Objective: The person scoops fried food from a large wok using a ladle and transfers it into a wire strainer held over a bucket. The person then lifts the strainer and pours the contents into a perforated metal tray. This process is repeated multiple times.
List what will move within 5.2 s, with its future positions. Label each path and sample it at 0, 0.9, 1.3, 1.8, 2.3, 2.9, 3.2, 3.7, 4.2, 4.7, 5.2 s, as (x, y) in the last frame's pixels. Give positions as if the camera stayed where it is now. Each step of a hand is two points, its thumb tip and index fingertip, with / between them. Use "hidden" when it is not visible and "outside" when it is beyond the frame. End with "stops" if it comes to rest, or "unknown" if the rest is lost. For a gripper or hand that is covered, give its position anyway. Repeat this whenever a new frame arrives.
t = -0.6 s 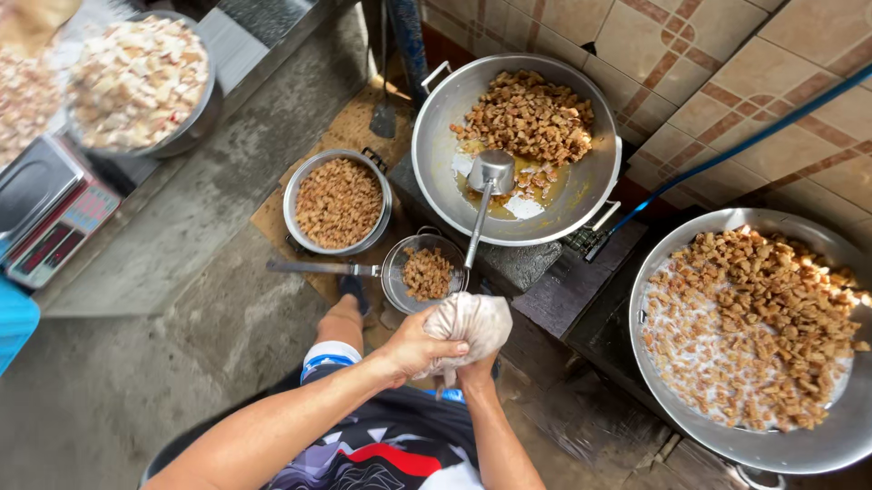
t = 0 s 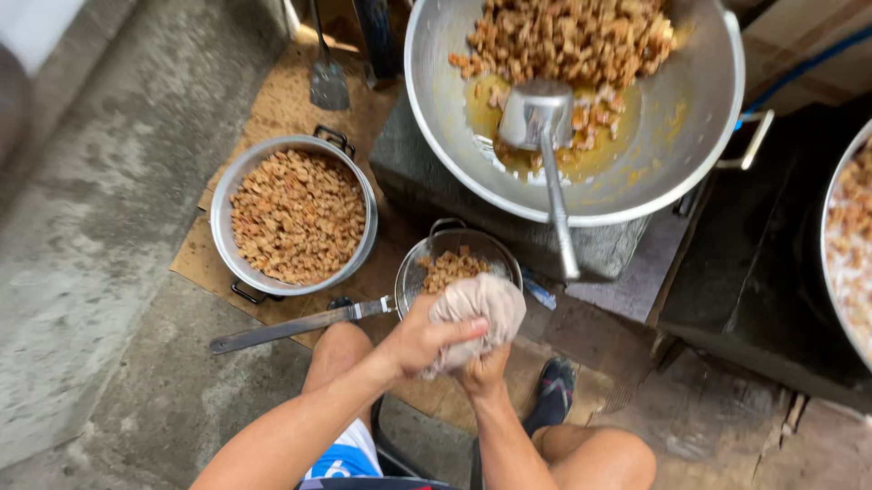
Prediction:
beige cloth rag: (476, 317) (412, 290) (368, 262) (403, 234) (377, 124) (445, 162) (490, 198) (498, 189) (513, 199) (520, 187) (501, 190)
steel ladle: (545, 150) (545, 150) (545, 150) (545, 150) (545, 150) (559, 138) (576, 146) (569, 139) (578, 138) (609, 118) (617, 133)
large metal wok with fried pieces and oil: (574, 75) (574, 75) (574, 75) (574, 75) (574, 75) (574, 75) (574, 75) (568, 76) (556, 63) (557, 38) (568, 47)
left hand: (480, 327)/(489, 316) (401, 274)/(424, 264) (340, 249)/(375, 232) (379, 229)/(406, 215) (374, 104)/(389, 113) (438, 116)/(448, 129) (480, 169)/(496, 173) (497, 166)/(499, 173) (513, 177)/(513, 180) (517, 164)/(516, 166) (506, 169)/(502, 169)
right hand: (457, 330)/(465, 300) (456, 357)/(470, 352) (451, 344)/(460, 342) (499, 342)/(507, 335) (573, 300)/(607, 278) (590, 237)/(607, 246) (611, 253)/(632, 242) (581, 227)/(600, 235) (578, 230)/(596, 241) (584, 234)/(597, 250) (596, 221)/(602, 225)

